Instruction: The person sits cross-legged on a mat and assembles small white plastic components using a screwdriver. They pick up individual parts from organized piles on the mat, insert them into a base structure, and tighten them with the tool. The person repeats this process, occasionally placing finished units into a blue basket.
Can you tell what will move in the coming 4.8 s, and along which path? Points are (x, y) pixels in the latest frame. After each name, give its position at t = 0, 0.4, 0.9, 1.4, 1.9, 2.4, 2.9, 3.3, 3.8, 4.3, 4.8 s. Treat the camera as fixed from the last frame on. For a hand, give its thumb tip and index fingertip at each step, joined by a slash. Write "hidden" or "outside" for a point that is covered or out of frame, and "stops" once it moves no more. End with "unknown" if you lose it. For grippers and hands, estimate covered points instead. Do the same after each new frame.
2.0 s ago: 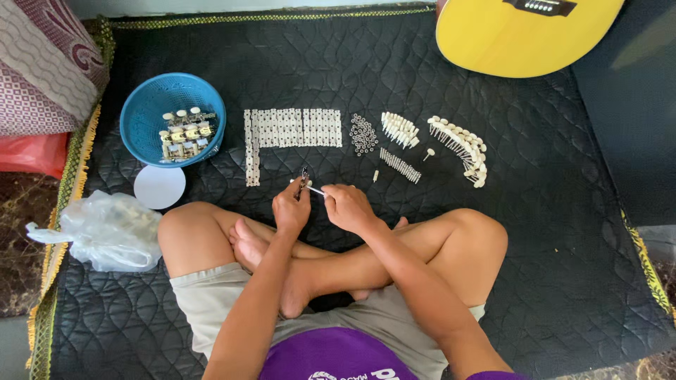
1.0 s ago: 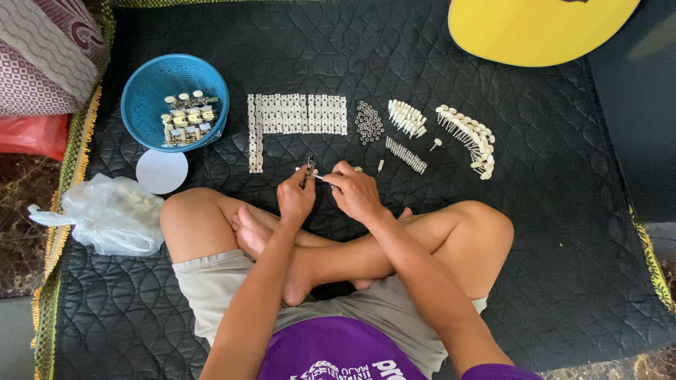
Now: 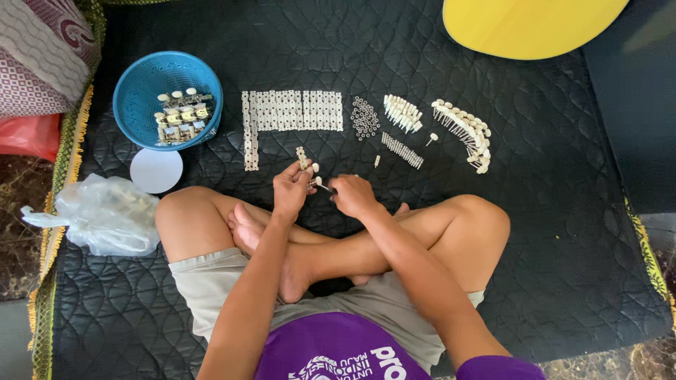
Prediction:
metal tuner base plate: (304, 165) (315, 166) (318, 168) (317, 170) (281, 160) (285, 163) (291, 163) (299, 162) (301, 162) (304, 163) (313, 166)
black-handled screwdriver: (328, 189) hidden hidden hidden (337, 201) stops
white-knobbed tuning key: (315, 168) hidden hidden hidden (292, 159) (295, 161) (301, 163) (308, 164) (313, 166) (315, 168) (323, 172)
white-knobbed tuning key: (317, 180) hidden hidden hidden (301, 171) (304, 173) (308, 176) (314, 176) (316, 179) (318, 181) (327, 187)
left hand: (309, 170)/(308, 161) (318, 174)/(319, 167) (323, 178)/(323, 167) (320, 179)/(322, 173) (292, 166)/(286, 157) (297, 168)/(289, 159) (301, 170)/(296, 160) (308, 171)/(303, 159) (309, 174)/(308, 158) (311, 176)/(309, 160) (322, 179)/(322, 163)
right hand: (332, 197)/(333, 193) (318, 176)/(319, 171) (318, 175)/(322, 176) (321, 177)/(322, 175) (360, 146)/(360, 141) (357, 156)/(354, 151) (368, 141)/(366, 139) (371, 141)/(365, 139) (374, 143)/(370, 140) (370, 144)/(366, 141) (320, 167)/(314, 165)

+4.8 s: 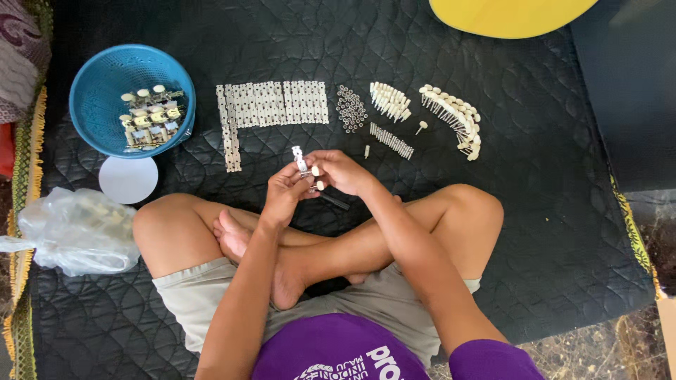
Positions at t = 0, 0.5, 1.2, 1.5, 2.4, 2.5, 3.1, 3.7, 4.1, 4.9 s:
metal tuner base plate: (302, 165) (294, 165) (290, 162) (294, 163) (300, 165) (303, 166) (313, 171) (299, 166) (297, 163) (281, 154)
black-handled screwdriver: (331, 199) (331, 199) (331, 199) (331, 199) (331, 199) (331, 199) (331, 199) (331, 199) (331, 199) (319, 164)
white-knobbed tuning key: (314, 171) (309, 171) (304, 163) (308, 165) (311, 168) (314, 168) (377, 144) (428, 125) (424, 124) (431, 133)
white-knobbed tuning key: (319, 186) (313, 185) (309, 177) (312, 180) (316, 183) (318, 184) (323, 188) (315, 179) (313, 178) (301, 162)
small white plastic post: hidden (330, 144) (420, 107) (390, 142) hidden hidden (374, 152) stops
left hand: (313, 179)/(312, 161) (307, 178)/(305, 159) (301, 173)/(300, 159) (305, 174)/(305, 162) (309, 177)/(309, 163) (311, 178)/(311, 163) (318, 181)/(320, 167) (306, 174)/(307, 162) (302, 173)/(305, 167) (294, 173)/(289, 150)
right hand: (310, 165)/(303, 164) (335, 143)/(334, 136) (424, 106)/(423, 97) (395, 135)/(389, 137) (348, 147)/(346, 143) (330, 163)/(325, 153) (379, 115)/(372, 111) (433, 126)/(429, 124) (430, 118)/(430, 118) (327, 178)/(326, 171)

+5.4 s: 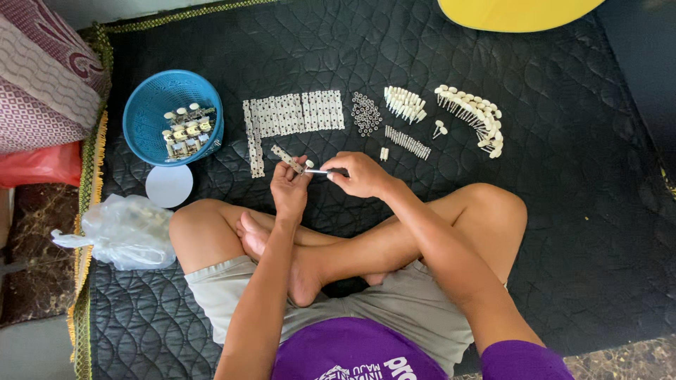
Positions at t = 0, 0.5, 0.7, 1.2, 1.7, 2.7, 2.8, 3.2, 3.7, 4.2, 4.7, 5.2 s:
metal tuner base plate: (288, 159) (290, 159) (290, 160) (299, 165) (302, 166) (303, 165) (304, 166) (304, 168) (308, 165) stops
white-knobbed tuning key: (308, 164) (309, 164) (308, 164) (307, 167) (308, 170) (310, 169) (312, 170) (312, 172) (315, 171) stops
left hand: (311, 172)/(298, 159) (312, 172)/(299, 158) (310, 172)/(298, 158) (305, 175)/(302, 157) (304, 178)/(303, 160) (308, 176)/(303, 159) (309, 176)/(305, 159) (312, 179)/(308, 161) stops
right hand: (329, 174)/(320, 169) (326, 173)/(319, 170) (328, 174)/(321, 174) (324, 181)/(317, 189) (325, 187)/(318, 178) (330, 182)/(324, 178) (328, 182)/(323, 174) (324, 182)/(323, 172) (337, 178)/(337, 186) (332, 185)/(326, 179) (331, 184)/(328, 178) (334, 178)/(335, 186)

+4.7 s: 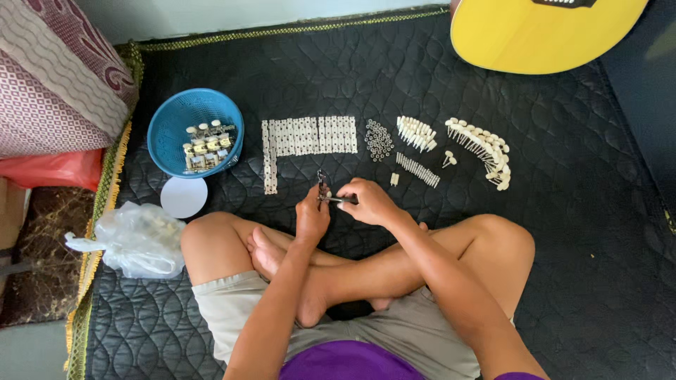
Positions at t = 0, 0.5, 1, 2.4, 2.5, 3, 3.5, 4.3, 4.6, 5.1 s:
black-handled screwdriver: (342, 199) (338, 200) (340, 199) (343, 198) (343, 198) (340, 199) (342, 197) (356, 219) stops
right hand: (341, 204)/(338, 198) (344, 198)/(345, 207) (345, 204)/(340, 205) (346, 202)/(340, 200) (347, 202)/(341, 200) (344, 203)/(341, 200) (346, 200)/(340, 197) (337, 193)/(334, 185) (333, 197)/(330, 187) (335, 198)/(328, 192)

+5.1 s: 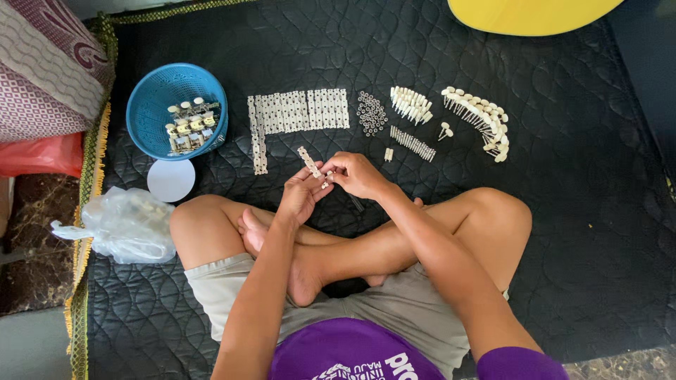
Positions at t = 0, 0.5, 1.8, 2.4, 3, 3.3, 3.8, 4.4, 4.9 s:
metal tuner base plate: (312, 166) (313, 168) (322, 167) (317, 168) (310, 162) (310, 161) (309, 163) (305, 167) (290, 164)
white-knobbed tuning key: (330, 175) hidden hidden (332, 180) (327, 171) (326, 169) (326, 173) (358, 131) (458, 138)
left hand: (323, 177)/(321, 164) (324, 179)/(324, 166) (337, 187)/(335, 171) (333, 186)/(328, 169) (326, 178)/(321, 162) (321, 171)/(321, 159) (315, 170)/(319, 163) (312, 172)/(313, 165) (299, 171)/(299, 162)
right hand: (329, 177)/(321, 172) (330, 179)/(325, 178) (331, 182)/(332, 181) (373, 136)/(371, 135) (372, 135)/(372, 135) (362, 132)/(363, 131) (325, 177)/(322, 170) (359, 129)/(353, 124) (465, 139)/(465, 132)

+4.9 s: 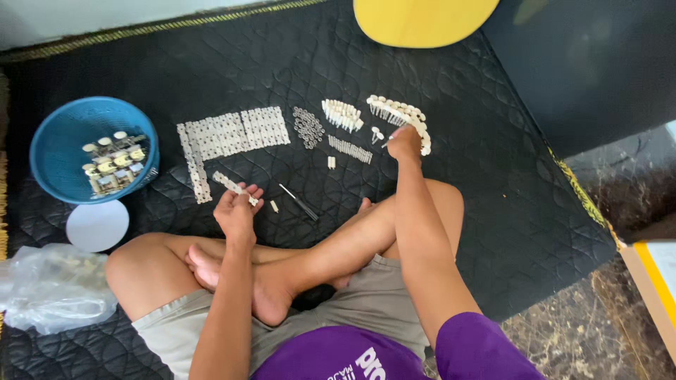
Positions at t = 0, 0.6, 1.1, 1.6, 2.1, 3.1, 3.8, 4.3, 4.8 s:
metal tuner base plate: (235, 188) (235, 191) (231, 195) (237, 190) (242, 192) (236, 188) (210, 177) stops
small white plastic post: (274, 206) (274, 206) (309, 183) (339, 163) (330, 165) hidden hidden hidden hidden
left hand: (245, 193)/(243, 184) (243, 196)/(243, 187) (241, 199)/(240, 191) (247, 196)/(246, 188) (252, 199)/(250, 189) (236, 201)/(242, 196) (216, 187)/(218, 191) (211, 213)/(221, 203) (214, 200)/(215, 201)
right hand: (394, 141)/(392, 136) (341, 141)/(338, 143) (274, 221)/(273, 217) (336, 171)/(338, 160) (329, 175)/(329, 160) (301, 180)/(301, 176) (299, 186)/(298, 184) stops

